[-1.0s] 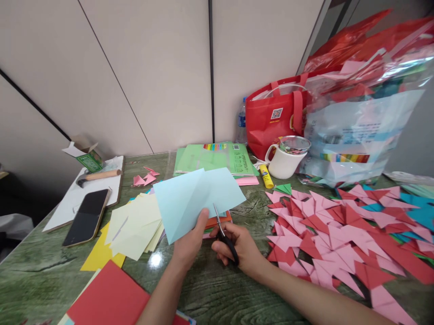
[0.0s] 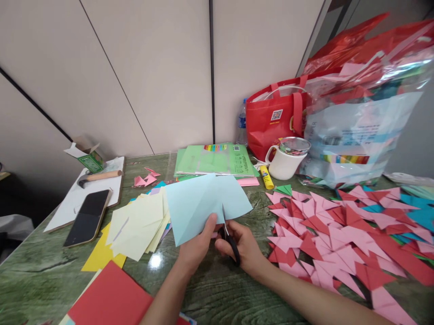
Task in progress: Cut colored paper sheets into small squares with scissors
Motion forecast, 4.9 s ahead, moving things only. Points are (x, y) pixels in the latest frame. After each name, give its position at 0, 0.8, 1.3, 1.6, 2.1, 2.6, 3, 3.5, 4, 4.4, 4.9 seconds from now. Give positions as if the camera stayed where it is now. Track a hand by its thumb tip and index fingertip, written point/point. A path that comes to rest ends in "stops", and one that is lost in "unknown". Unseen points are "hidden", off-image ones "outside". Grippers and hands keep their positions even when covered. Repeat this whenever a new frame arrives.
black-handled scissors: (228, 237) (228, 237) (228, 236) (228, 235) (223, 233) (221, 235) (216, 248) (239, 199) (188, 201) (161, 221) outside
light blue paper sheet: (188, 208) (188, 208) (189, 207) (188, 206) (191, 198) (191, 198) (178, 196) (169, 190) (122, 190) (141, 207) (142, 208)
creased light blue paper sheet: (229, 198) (229, 197) (230, 195) (230, 195) (232, 197) (232, 193) (208, 197) (208, 200) (184, 208) (206, 205) (206, 205)
red-topped stack of paper sheets: (112, 299) (112, 299) (112, 299) (112, 299) (112, 299) (112, 299) (112, 299) (112, 299) (112, 299) (112, 299) outside
left hand: (215, 215)/(218, 220) (215, 216)/(216, 220) (212, 215)/(211, 214) (211, 214)/(209, 210) (199, 203)/(198, 190) (194, 205)/(198, 194) (183, 201)/(186, 189) (173, 196)/(177, 186) (121, 193)/(129, 190) (135, 209)/(143, 206) (139, 213)/(153, 212)
right hand: (214, 242)/(219, 238) (213, 239)/(219, 238) (215, 237)/(216, 238) (215, 236)/(217, 240) (214, 234)/(214, 240) (211, 239)/(213, 243) (204, 267)/(208, 253) (224, 206)/(232, 197) (172, 206)/(183, 200) (155, 230)/(160, 220) outside

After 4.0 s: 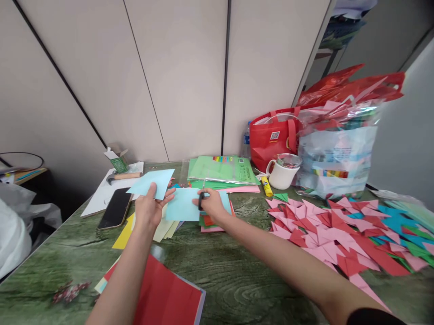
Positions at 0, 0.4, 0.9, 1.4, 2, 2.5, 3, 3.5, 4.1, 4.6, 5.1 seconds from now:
black-handled scissors: (202, 196) (181, 209) outside outside (240, 282) (220, 210) (230, 207) (234, 206) (239, 205) (239, 208) (227, 216)
light blue paper sheet: (152, 183) (160, 202) (163, 201) (150, 215) (157, 212) stops
creased light blue paper sheet: (197, 204) (215, 203) (215, 203) (215, 203) (215, 203) (213, 202) (214, 204) (216, 203) (219, 190) (218, 191) (210, 193)
red-topped stack of paper sheets: (159, 293) (159, 293) (154, 303) (162, 321) (188, 283) (173, 249) stops
left hand: (156, 184)/(160, 182) (158, 200)/(163, 199) (163, 203)/(172, 205) (184, 197)/(193, 193) (198, 188)/(201, 188) (192, 194)/(193, 190) (197, 192)/(196, 188) (202, 192)/(202, 193) (227, 202)/(233, 199) (226, 201)/(230, 198) (215, 195)/(212, 191)
right hand: (190, 198)/(198, 195) (176, 215)/(180, 208) outside outside (234, 294)/(223, 283) (221, 217)/(216, 209) (222, 211)/(226, 207) (225, 207)/(230, 203) (238, 198)/(242, 198) (239, 200)/(239, 199) (230, 216)/(222, 220)

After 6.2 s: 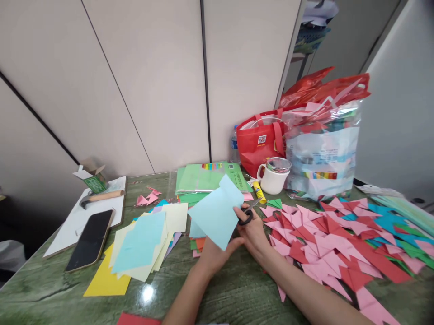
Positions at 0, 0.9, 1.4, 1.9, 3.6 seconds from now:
black-handled scissors: (248, 211) (218, 248) (220, 248) stops
creased light blue paper sheet: (218, 212) (190, 202) (192, 207) hidden hidden
left hand: (240, 240)/(233, 225) (196, 208)/(183, 201) (197, 211)/(189, 207) unknown
right hand: (236, 209)/(243, 207) (211, 260)/(211, 250) (214, 262)/(212, 252) (216, 258)/(212, 244) (215, 260)/(214, 247)

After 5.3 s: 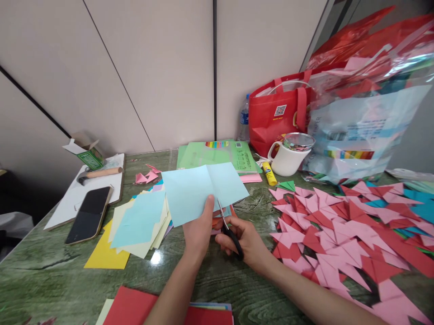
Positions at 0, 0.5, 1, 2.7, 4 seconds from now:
black-handled scissors: (227, 229) (230, 228) (230, 229) (232, 226) (235, 224)
creased light blue paper sheet: (205, 191) (211, 193) (211, 193) (213, 195) (217, 195)
left hand: (212, 197)/(205, 195) (215, 199)/(207, 195) (215, 199)/(208, 197) (221, 201)/(216, 201) (224, 203)/(219, 202)
right hand: (214, 238)/(217, 234) (217, 239)/(219, 222) (215, 236)/(220, 224) (217, 233)/(223, 222) (219, 230)/(224, 220)

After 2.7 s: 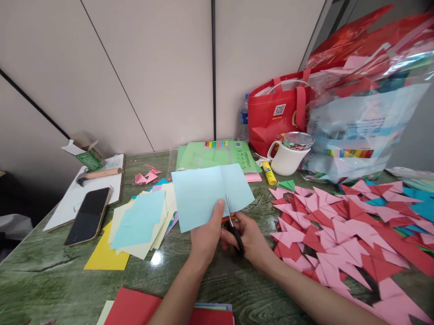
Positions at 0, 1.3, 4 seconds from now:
black-handled scissors: (232, 227) (235, 224) (256, 206)
creased light blue paper sheet: (212, 195) (217, 195) (217, 187)
left hand: (220, 202)/(216, 202) (223, 203)/(218, 203) (217, 202)/(205, 192)
right hand: (217, 234)/(222, 223) (219, 230)/(224, 220) (246, 201)/(249, 200)

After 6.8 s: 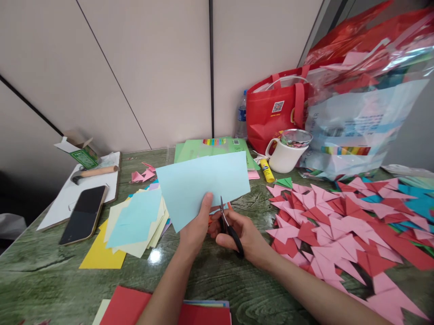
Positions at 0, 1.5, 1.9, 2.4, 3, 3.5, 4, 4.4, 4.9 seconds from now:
creased light blue paper sheet: (203, 187) (205, 186) (205, 187) (210, 189) (210, 189) (209, 188) (211, 190) stops
right hand: (217, 241)/(214, 225) (214, 235)/(215, 227) (214, 234)/(216, 229) (216, 234)/(220, 228) (216, 233)/(218, 227) (215, 229)/(218, 227) stops

